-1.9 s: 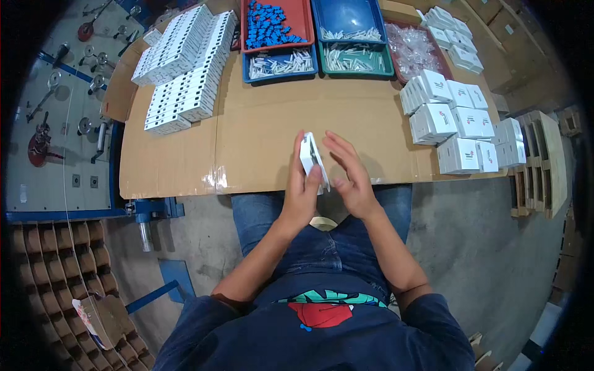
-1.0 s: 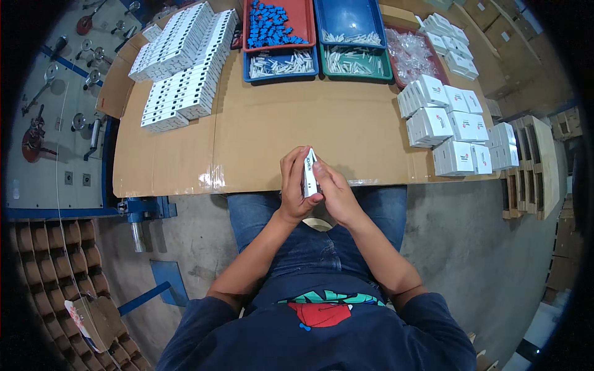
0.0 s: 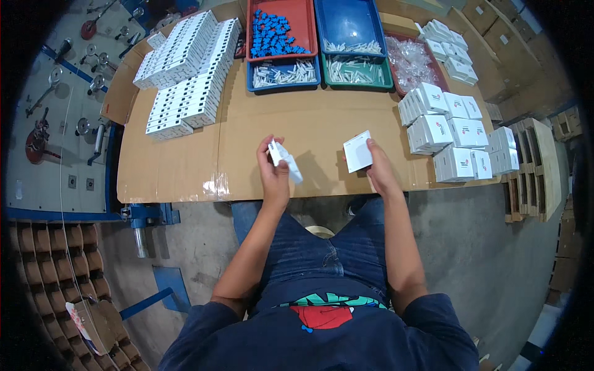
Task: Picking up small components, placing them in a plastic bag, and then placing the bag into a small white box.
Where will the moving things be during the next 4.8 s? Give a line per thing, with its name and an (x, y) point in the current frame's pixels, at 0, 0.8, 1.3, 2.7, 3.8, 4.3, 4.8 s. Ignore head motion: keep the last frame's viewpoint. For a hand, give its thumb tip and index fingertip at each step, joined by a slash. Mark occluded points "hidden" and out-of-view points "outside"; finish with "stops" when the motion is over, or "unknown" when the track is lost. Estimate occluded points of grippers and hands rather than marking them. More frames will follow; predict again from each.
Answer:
white plastic box base: (286, 161) (290, 143) stops
white square box lid: (358, 152) (344, 142) stops
left hand: (284, 161)/(269, 136) (294, 162)/(272, 133) (292, 163)/(273, 134) (300, 169)/(272, 135) (293, 171)/(269, 141) unknown
right hand: (369, 139)/(354, 139) (340, 157)/(352, 142) (335, 159)/(350, 144) (421, 71)/(422, 64) (424, 79)/(423, 79) (391, 73)/(385, 66) (414, 48)/(415, 49)

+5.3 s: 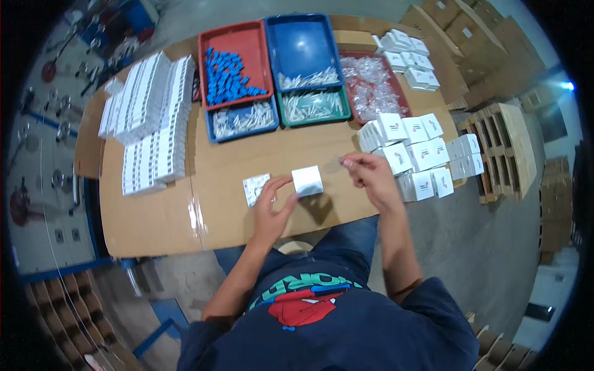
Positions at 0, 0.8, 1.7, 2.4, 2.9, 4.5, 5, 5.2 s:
small clear plastic bag: (336, 164) (310, 193) (311, 205) (310, 202) (309, 198) (272, 227) (271, 220) (272, 210)
left hand: (294, 196)/(287, 178) (303, 189)/(305, 184) (305, 197)/(311, 201) (310, 202)/(314, 198) (307, 203)/(308, 188) (285, 229)/(276, 214) (283, 222)/(273, 207) (283, 213)/(269, 198)
right hand: (345, 164)/(340, 161) (314, 197)/(319, 187) (321, 210)/(319, 204) (319, 203)/(315, 198) (319, 196)/(310, 189) (314, 113)/(315, 109) (325, 106)/(325, 102) (321, 109)/(323, 105)

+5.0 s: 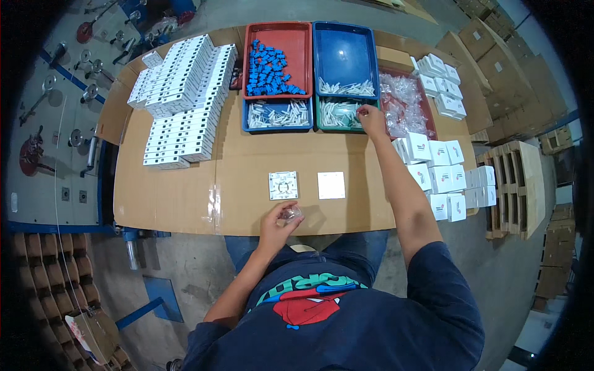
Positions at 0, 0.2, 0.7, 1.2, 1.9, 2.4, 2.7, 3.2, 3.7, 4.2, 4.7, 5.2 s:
small clear plastic bag: (291, 214) (294, 205) (310, 198) (314, 204) (310, 210) (299, 213) (302, 213) (299, 201) (312, 189) (303, 194) (287, 191) (285, 197)
small white component: (358, 114) (356, 116) (312, 191) hidden hidden hidden hidden hidden hidden hidden hidden hidden
small white wall plug: hidden hidden hidden hidden hidden hidden hidden (359, 86) (332, 165) (303, 194) (286, 193) (283, 198)
left hand: (303, 219)/(294, 203) (304, 209)/(294, 193) (316, 203)/(311, 186) (302, 191)/(323, 198) (302, 199)/(317, 204) (290, 203)/(306, 207) (294, 201)/(308, 205) (289, 191)/(307, 195) (300, 179)/(321, 183) (290, 180)/(312, 184) (275, 182)/(296, 184) (272, 186)/(292, 189)
right hand: (358, 115)/(359, 112) (355, 118)/(357, 114) (319, 193)/(318, 185) (323, 193)/(320, 191) (348, 120)/(347, 119) (353, 90)/(353, 89) (352, 90)/(352, 89) (361, 87)/(360, 84) (335, 164)/(337, 157) (309, 185)/(308, 183) (294, 155)/(293, 154) (290, 111)/(289, 111)

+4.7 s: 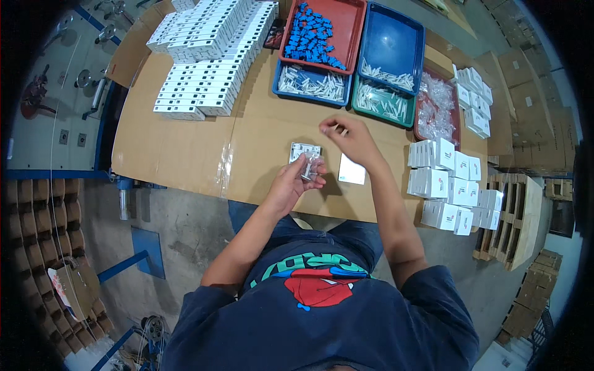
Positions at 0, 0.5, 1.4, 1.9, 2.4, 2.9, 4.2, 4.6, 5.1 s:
small clear plastic bag: (310, 167) (307, 172) (309, 162) (332, 163) (334, 165) (331, 162) (328, 165) (336, 165) (331, 168)
small white wall plug: hidden hidden (337, 106) (336, 154) hidden hidden hidden hidden hidden
small white component: hidden hidden hidden hidden hidden hidden (383, 105) (347, 153) hidden
left hand: (300, 154)/(320, 161) (296, 158)/(315, 165) (298, 150)/(318, 154) (321, 150)/(340, 157) (319, 146)/(345, 159) (321, 147)/(339, 157) (322, 152)/(338, 159) (329, 152)/(346, 159) (318, 147)/(341, 159)
right hand: (325, 130)/(324, 129) (323, 83)/(321, 83) (341, 110)/(340, 105) (342, 154)/(340, 150) (344, 160)/(340, 159) (340, 158)/(337, 155) (384, 110)/(385, 107) (355, 156)/(356, 154) (340, 165)/(338, 161)

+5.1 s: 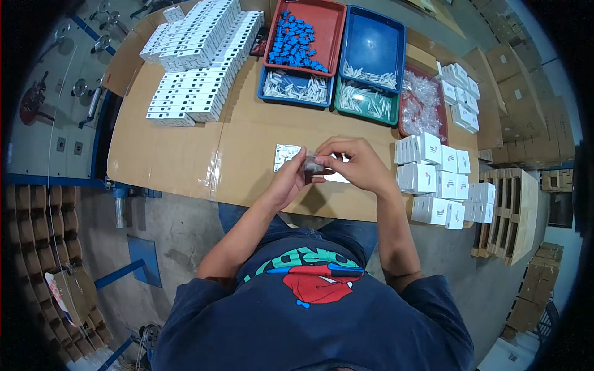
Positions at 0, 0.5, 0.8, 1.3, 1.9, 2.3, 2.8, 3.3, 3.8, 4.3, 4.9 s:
small clear plastic bag: (313, 164) (302, 158) (290, 161) (279, 163) (293, 155) (301, 159) (309, 156) (313, 158) (315, 159) (312, 162) (313, 169)
small white wall plug: hidden hidden hidden hidden (310, 136) (302, 149) hidden hidden hidden hidden hidden
left hand: (301, 145)/(324, 156) (288, 145)/(312, 154) (278, 151)/(301, 157) (264, 153)/(288, 157) (277, 144)/(303, 151) (288, 144)/(314, 152) (305, 153)/(311, 152) (306, 152)/(310, 150) (308, 153)/(311, 148) (305, 153)/(307, 149) (309, 160)/(310, 155)
right hand: (320, 160)/(318, 157) (307, 152)/(305, 149) (304, 95)/(305, 94) (301, 85)/(305, 83) (315, 138)/(315, 134) (308, 153)/(310, 145) (320, 158)/(326, 154) (326, 156)/(324, 140) (327, 158)/(324, 153) (321, 155)/(320, 152) (323, 163)/(321, 161)

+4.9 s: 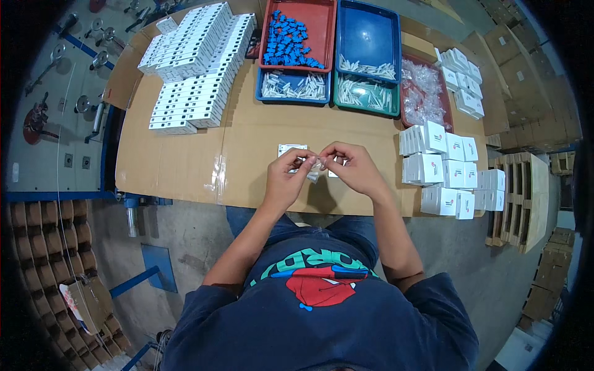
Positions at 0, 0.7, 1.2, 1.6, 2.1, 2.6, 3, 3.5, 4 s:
small clear plastic bag: (316, 168) (307, 176) (296, 164) stops
left hand: (310, 159)/(311, 154) (292, 171)/(303, 175) (289, 166)/(292, 161) (288, 162)/(287, 157) (288, 171)/(289, 163) (291, 177)/(294, 162) (290, 176)/(292, 160) (291, 178)/(291, 164) (293, 180)/(278, 148)
right hand: (325, 161)/(323, 159) (321, 175)/(315, 173) (306, 166)/(306, 161) (304, 164)/(304, 160) (305, 167)/(305, 164) (304, 172)/(307, 169) (304, 174)/(305, 168) (309, 174)/(308, 168) (348, 172)/(365, 164)

